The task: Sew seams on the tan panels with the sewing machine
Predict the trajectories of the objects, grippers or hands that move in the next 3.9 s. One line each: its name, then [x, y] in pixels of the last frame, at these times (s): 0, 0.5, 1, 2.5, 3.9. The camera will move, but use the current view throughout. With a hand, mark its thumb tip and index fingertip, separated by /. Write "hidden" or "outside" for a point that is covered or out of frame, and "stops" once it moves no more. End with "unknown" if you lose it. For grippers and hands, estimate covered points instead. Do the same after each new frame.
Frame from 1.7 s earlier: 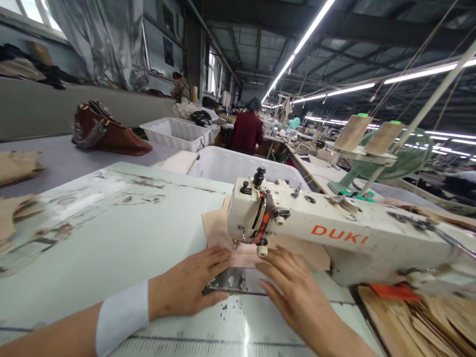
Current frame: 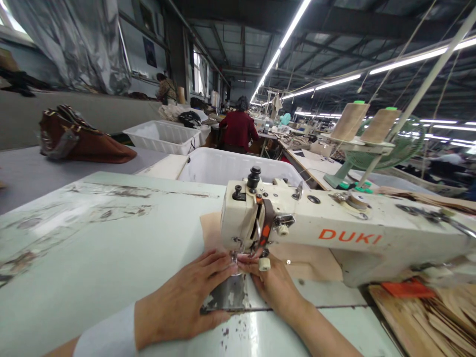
tan fabric panel with zipper: [274, 263] [271, 254] outside outside outside
left hand: [224, 318]/[239, 269] [218, 313]/[232, 280] unknown
right hand: [250, 269]/[236, 266] [285, 272]/[281, 262] outside outside outside

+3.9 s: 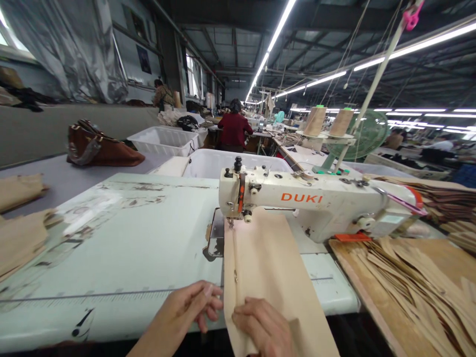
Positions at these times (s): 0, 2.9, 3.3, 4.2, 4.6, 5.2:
tan fabric panel with zipper: [269, 278] [261, 241] [260, 236] [258, 240] stops
left hand: [215, 287]/[223, 298] [225, 250]/[233, 234] [223, 264]/[237, 247] [220, 266]/[233, 251] [222, 266]/[236, 251] [220, 268]/[237, 259]

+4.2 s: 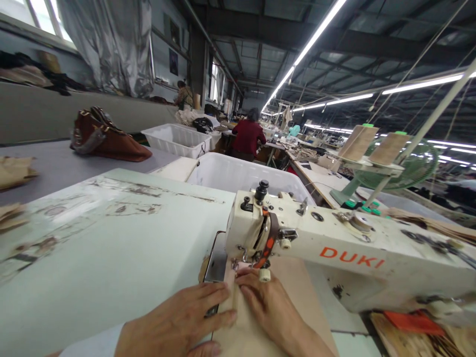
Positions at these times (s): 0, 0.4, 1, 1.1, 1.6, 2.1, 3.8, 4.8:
tan fabric panel with zipper: [274, 302] [276, 309] [276, 308] [276, 305] [274, 298] [271, 295] [269, 312] [296, 317]
left hand: [213, 344]/[236, 319] [215, 347]/[240, 322] [211, 350]/[240, 338] [210, 356]/[240, 334] [217, 347]/[238, 303] [218, 329]/[241, 288] [214, 302]/[230, 276] [216, 311]/[236, 279]
right hand: [247, 287]/[235, 283] [243, 278]/[242, 278] [249, 318]/[240, 288] [251, 325]/[239, 295] [250, 309]/[239, 279] [252, 294]/[234, 286] unknown

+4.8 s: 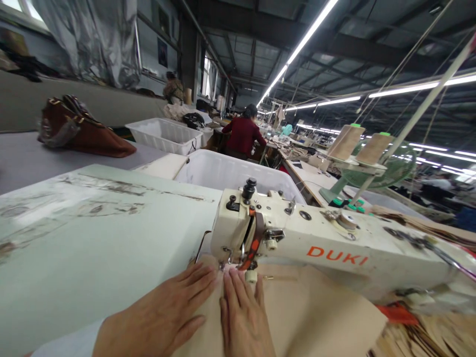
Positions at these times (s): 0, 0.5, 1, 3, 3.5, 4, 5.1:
tan fabric panel with zipper: [283, 317] [282, 310] [280, 313] outside outside outside outside
left hand: [200, 316]/[223, 281] [199, 313]/[223, 277] [201, 315]/[223, 278] outside/[90, 314] outside/[94, 308] outside/[94, 312] outside
right hand: [226, 296]/[223, 272] [226, 291]/[225, 269] [226, 293]/[224, 269] outside outside outside outside

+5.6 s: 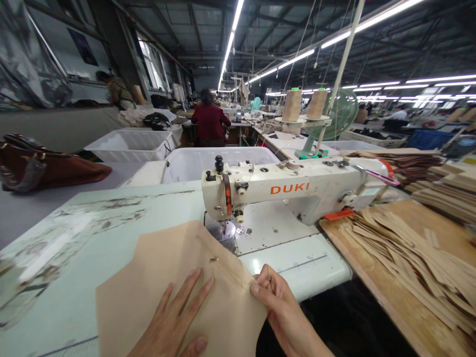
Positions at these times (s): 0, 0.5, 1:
tan fabric panel with zipper: [181, 295] [174, 282] [170, 274]
left hand: [204, 332]/[211, 285] [189, 308]/[198, 279] [183, 333]/[195, 268]
right hand: [256, 284]/[263, 291] [253, 223]/[241, 238] [238, 212]/[243, 225]

